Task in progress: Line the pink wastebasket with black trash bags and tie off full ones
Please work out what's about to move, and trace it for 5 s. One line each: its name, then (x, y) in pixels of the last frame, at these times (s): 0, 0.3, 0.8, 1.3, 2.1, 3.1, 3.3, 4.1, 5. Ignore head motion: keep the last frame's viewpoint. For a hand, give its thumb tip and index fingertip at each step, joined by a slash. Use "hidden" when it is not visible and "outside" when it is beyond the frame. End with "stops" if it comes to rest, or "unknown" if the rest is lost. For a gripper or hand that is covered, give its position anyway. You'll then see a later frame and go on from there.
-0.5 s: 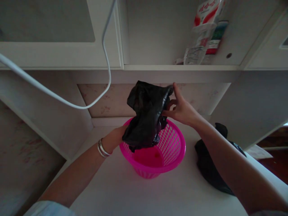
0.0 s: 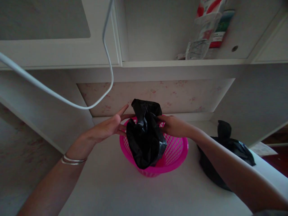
empty black trash bag: (146, 135) (145, 133) (151, 127) (151, 138) (153, 141) (153, 143) (152, 141) (150, 148) (148, 148)
left hand: (126, 116)/(130, 106) (131, 123)/(126, 113) (123, 112)/(121, 115) (120, 133)/(122, 130) (116, 136)/(117, 126) (122, 129)/(119, 127) (136, 159)/(139, 146) (133, 176)/(149, 163) (153, 190)/(156, 174)
right hand: (160, 128)/(154, 126) (173, 123)/(165, 125) (186, 99)/(184, 114) (183, 130)/(176, 116) (183, 126)/(180, 120) (174, 115)/(173, 116) (165, 149)/(157, 134) (174, 167)/(168, 171) (157, 185)/(158, 177)

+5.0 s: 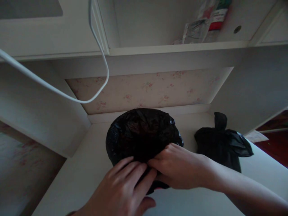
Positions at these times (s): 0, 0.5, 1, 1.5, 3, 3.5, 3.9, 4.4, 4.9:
empty black trash bag: (144, 144) (143, 145) (145, 146) (147, 148) (149, 150) (144, 143) (147, 145) (142, 151) (140, 148)
left hand: (149, 188)/(152, 170) (113, 158)/(127, 164) (137, 175)/(145, 163) (117, 161)/(121, 170) (118, 163)/(126, 174) (166, 187)/(144, 178) (140, 193)/(135, 159) (122, 163)/(119, 171) (143, 168)/(138, 177)
right hand: (154, 180)/(155, 172) (172, 178)/(161, 163) (169, 201)/(158, 179) (187, 202)/(170, 175) (180, 174)/(174, 170) (164, 180)/(161, 173) (160, 170)/(161, 169) (154, 182)/(156, 164) (148, 183)/(153, 166)

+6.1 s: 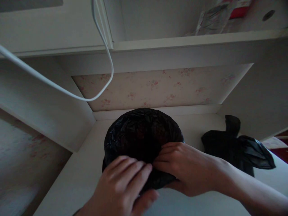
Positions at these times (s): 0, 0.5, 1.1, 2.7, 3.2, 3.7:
empty black trash bag: (144, 146) (147, 148) (144, 149) (147, 146) (148, 145) (153, 151)
left hand: (149, 183)/(147, 167) (141, 185)/(137, 170) (127, 182)/(118, 166) (136, 172)/(136, 183) (143, 174)/(145, 181) unknown

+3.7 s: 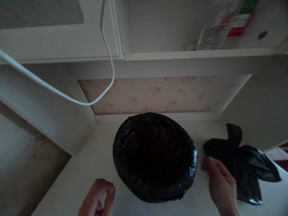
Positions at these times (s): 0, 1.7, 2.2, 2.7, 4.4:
empty black trash bag: (155, 157) (154, 158) (156, 162) (156, 154) (160, 149)
right hand: (210, 162)/(204, 162) (199, 169)/(188, 165) (204, 179)/(202, 167) (215, 160)/(213, 146) (199, 138)/(197, 135)

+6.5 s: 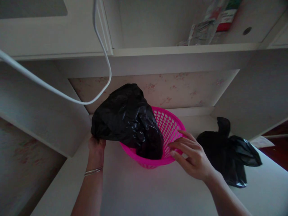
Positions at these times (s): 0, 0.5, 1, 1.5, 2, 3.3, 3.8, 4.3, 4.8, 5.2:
pink plastic wastebasket: (158, 137) (166, 141) (169, 142) (169, 142) (169, 142) (171, 151) stops
empty black trash bag: (127, 120) (120, 130) (110, 145) (110, 164) (100, 152) (95, 160) stops
black trash bag with bottles: (227, 154) (227, 154) (227, 154) (227, 154) (227, 154) hidden (251, 139) (216, 134) (178, 129) (168, 145)
right hand: (172, 150)/(170, 151) (195, 130)/(195, 139) (211, 133)/(208, 128) (204, 163)/(201, 160) (192, 167)/(188, 163) unknown

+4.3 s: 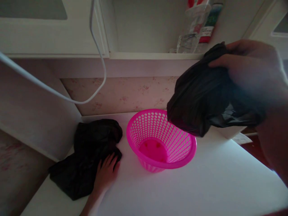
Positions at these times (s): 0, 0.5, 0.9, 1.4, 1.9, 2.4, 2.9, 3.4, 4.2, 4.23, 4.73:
black trash bag with bottles: (201, 130) (168, 126) (160, 141) (158, 142) (157, 141) (156, 138) (157, 140) (158, 128) (164, 141) (166, 144) (162, 144)
left hand: (117, 164)/(117, 157) (116, 162)/(116, 155) (146, 145)/(148, 144) (148, 136)/(151, 138) (140, 135)/(145, 133) (134, 129)/(136, 129) (139, 127)/(140, 130) (112, 130)/(111, 128) (133, 168)/(130, 175) (131, 171)/(129, 180) (131, 168)/(130, 170)

